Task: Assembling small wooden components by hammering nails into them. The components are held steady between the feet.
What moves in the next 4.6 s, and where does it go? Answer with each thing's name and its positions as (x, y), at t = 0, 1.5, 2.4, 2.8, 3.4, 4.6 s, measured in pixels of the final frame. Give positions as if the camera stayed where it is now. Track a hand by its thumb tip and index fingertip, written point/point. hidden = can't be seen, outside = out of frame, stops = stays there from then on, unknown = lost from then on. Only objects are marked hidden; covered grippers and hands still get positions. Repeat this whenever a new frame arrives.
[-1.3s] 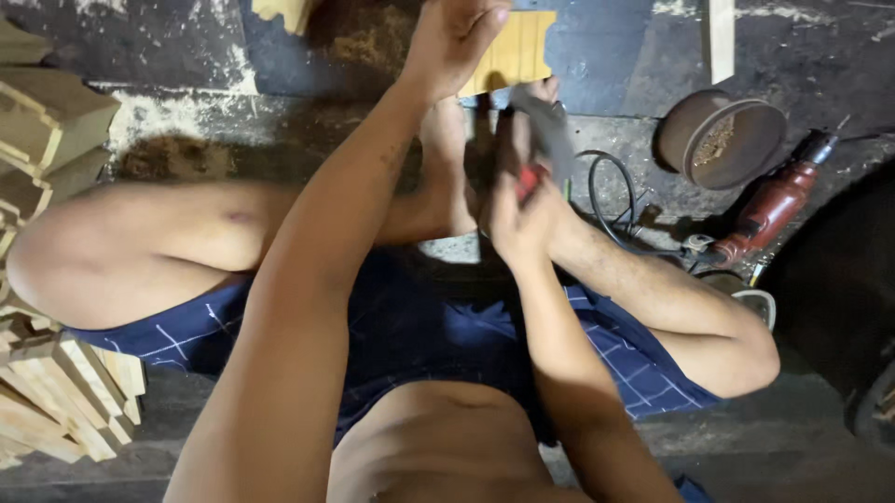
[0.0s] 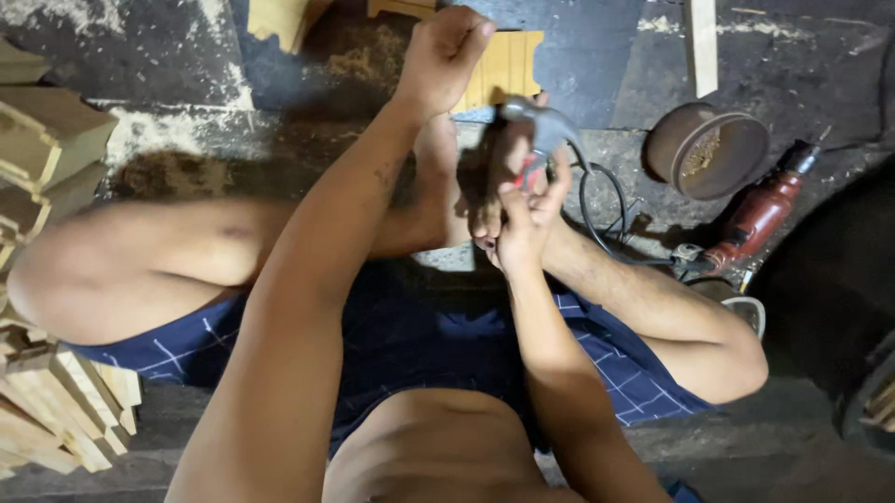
claw hammer with red and black handle: (531, 156) (579, 158) (598, 162) stops
left hand: (489, 32)/(468, 59) (463, 101)/(476, 32) (460, 80)/(493, 35) (547, 184)/(557, 135) (548, 168)/(585, 135) (472, 111)/(469, 56)
right hand: (498, 187)/(544, 151) (574, 181)/(588, 153) (725, 213)/(736, 211) (551, 155)/(566, 120) (533, 151)/(542, 128) (596, 172)/(610, 156)

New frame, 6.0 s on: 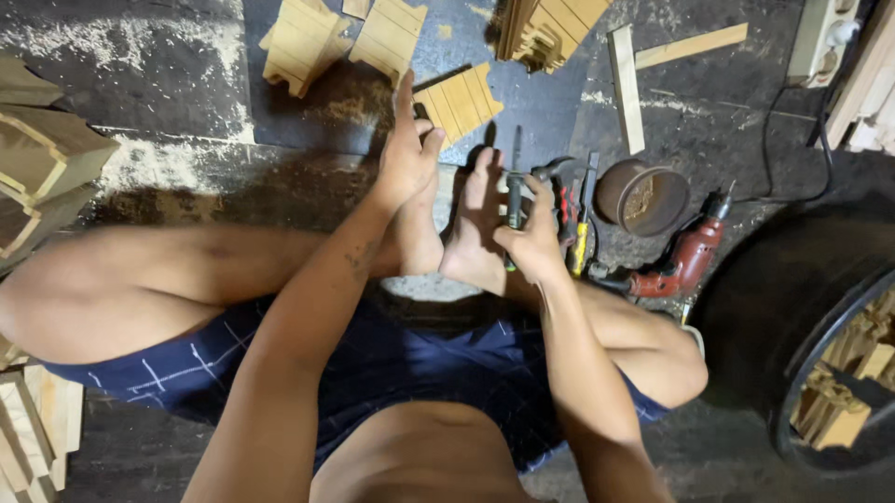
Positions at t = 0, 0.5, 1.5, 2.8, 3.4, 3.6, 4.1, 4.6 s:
tapered grooved wooden box: (457, 103) (463, 110) (464, 109) (466, 106) (473, 116) (470, 112) (467, 102) (464, 101)
pliers with green and black handles: (515, 198) (497, 199) (488, 183) (490, 181) (549, 220) (569, 195) (544, 206) (544, 206)
left hand: (440, 137)/(409, 81) (441, 138)/(414, 91) (441, 139)/(414, 89) (444, 137)/(420, 85) (448, 134)/(430, 83) (442, 145)/(424, 103) (435, 119)/(417, 70) (430, 121)/(437, 94)
right hand: (503, 238)/(527, 187) (490, 228)/(501, 238) (489, 231)/(500, 213) (496, 230)/(501, 207) (528, 230)/(541, 214) (550, 217)/(561, 215) (657, 187)/(647, 188) (629, 208)/(631, 206)

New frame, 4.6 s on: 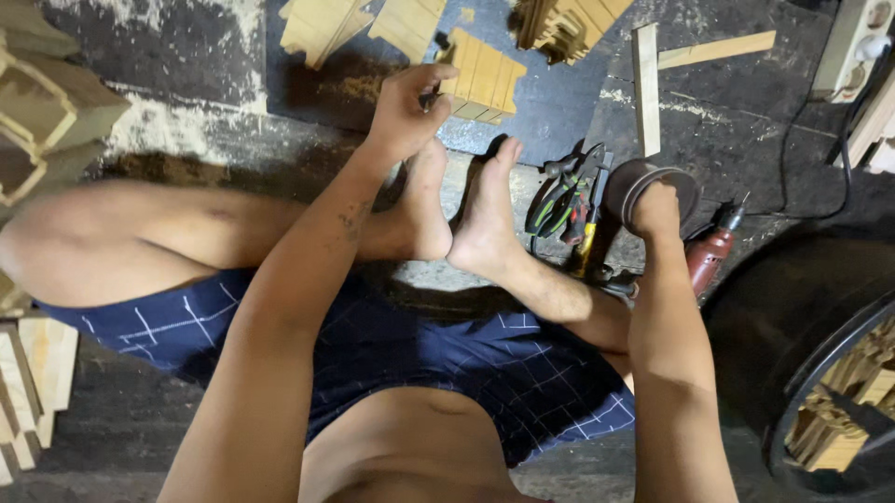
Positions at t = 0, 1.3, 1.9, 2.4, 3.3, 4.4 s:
claw hammer with red and black handle: (579, 198) (579, 198) (579, 198) (579, 198) (579, 198) (508, 182)
tapered grooved wooden box: (480, 77) (471, 87) (466, 85) (471, 88) (468, 102) (469, 95)
left hand: (444, 95)/(453, 67) (427, 117)/(443, 101) (436, 126)/(444, 91) (435, 126)/(441, 96) (430, 119)/(431, 101) (439, 126)/(432, 111)
right hand: (640, 204)/(643, 203) (545, 156)/(554, 159) (464, 116)/(477, 117) (448, 128)/(469, 106) (572, 231)/(594, 217) (484, 209)/(520, 185)

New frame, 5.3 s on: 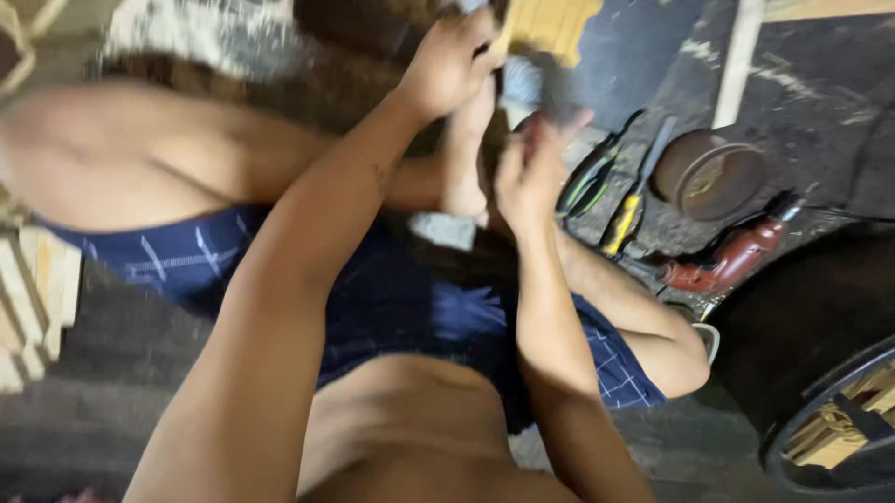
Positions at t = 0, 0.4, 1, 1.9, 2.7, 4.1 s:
claw hammer with red and black handle: (545, 119) (555, 114) (632, 142) (559, 274) (559, 274) hidden
tapered grooved wooden box: (545, 25) (542, 19) (562, 85) (255, 238) (37, 168) outside
left hand: (503, 60)/(482, 51) (495, 58)/(495, 46) (589, 16)/outside (344, 294)/(93, 67) (84, 183)/(15, 154) (443, 56)/outside
right hand: (519, 141)/(544, 113) (522, 136)/(541, 100) (618, 147)/(653, 127) (317, 284)/(348, 58) (437, 82)/(466, 7) (636, 38)/outside

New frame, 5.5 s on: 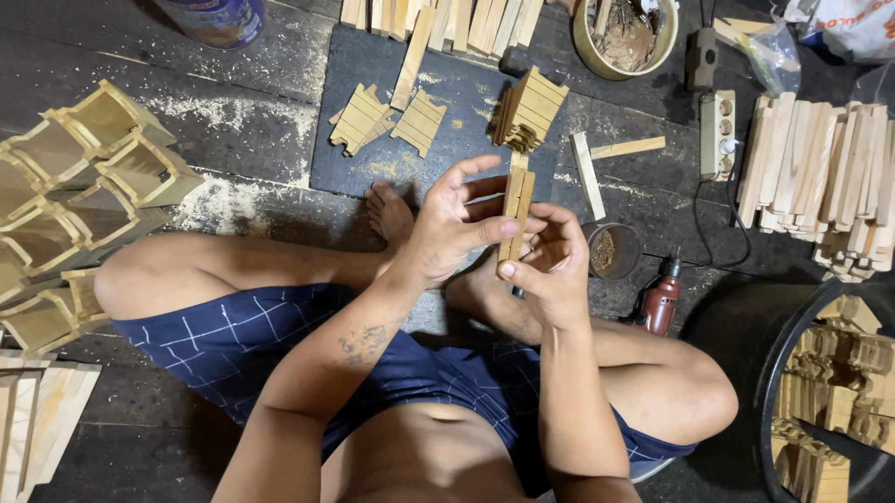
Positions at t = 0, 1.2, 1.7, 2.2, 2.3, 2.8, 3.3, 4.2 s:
pair of grooved wooden panels: (516, 212) (527, 217) (529, 215) (504, 188) (491, 181) (493, 169) (497, 170) (555, 101)
flat grooved wooden panel: (418, 122) (418, 122) (418, 122) (418, 122) (418, 122) (418, 122) (418, 122) (436, 125)
left hand: (524, 234)/(501, 160) (525, 235)/(499, 176) (524, 232)/(496, 180) (508, 203)/(483, 177) (484, 184)/(462, 168) (367, 142)/(353, 109) (374, 142)/(356, 96) (434, 146)/(434, 101)
right hand: (501, 269)/(538, 209) (514, 277)/(539, 230) (515, 273)/(539, 230) (492, 228)/(520, 208) (487, 216)/(512, 200) (493, 201)/(510, 176) (500, 202)/(515, 174) (529, 120)/(573, 110)

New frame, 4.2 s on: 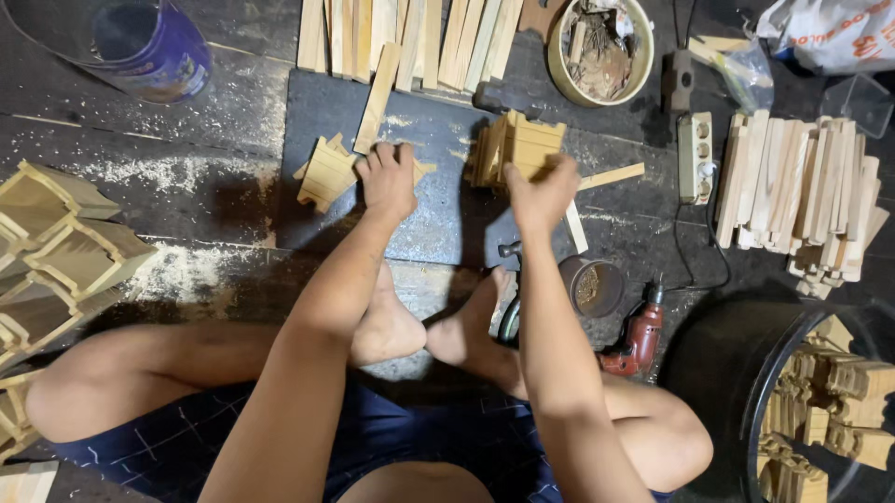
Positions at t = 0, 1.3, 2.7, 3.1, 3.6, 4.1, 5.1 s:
pair of grooved wooden panels: (533, 151) (507, 342) (498, 331) (500, 326) (511, 337) (507, 340) (478, 239)
flat grooved wooden panel: (408, 170) (454, 354) (478, 322) (482, 316) (496, 322) (493, 325) hidden
left hand: (408, 192)/(404, 147) (433, 381)/(559, 264) (493, 365)/(503, 287) (516, 354)/(504, 274) (517, 377)/(496, 266) (523, 384)/(498, 274) (418, 232)/(382, 186)
right hand: (507, 171)/(552, 160) (474, 397)/(519, 337) (464, 393)/(510, 317) (470, 389)/(519, 309) (496, 379)/(526, 305) (489, 386)/(526, 309) (470, 265)/(497, 244)

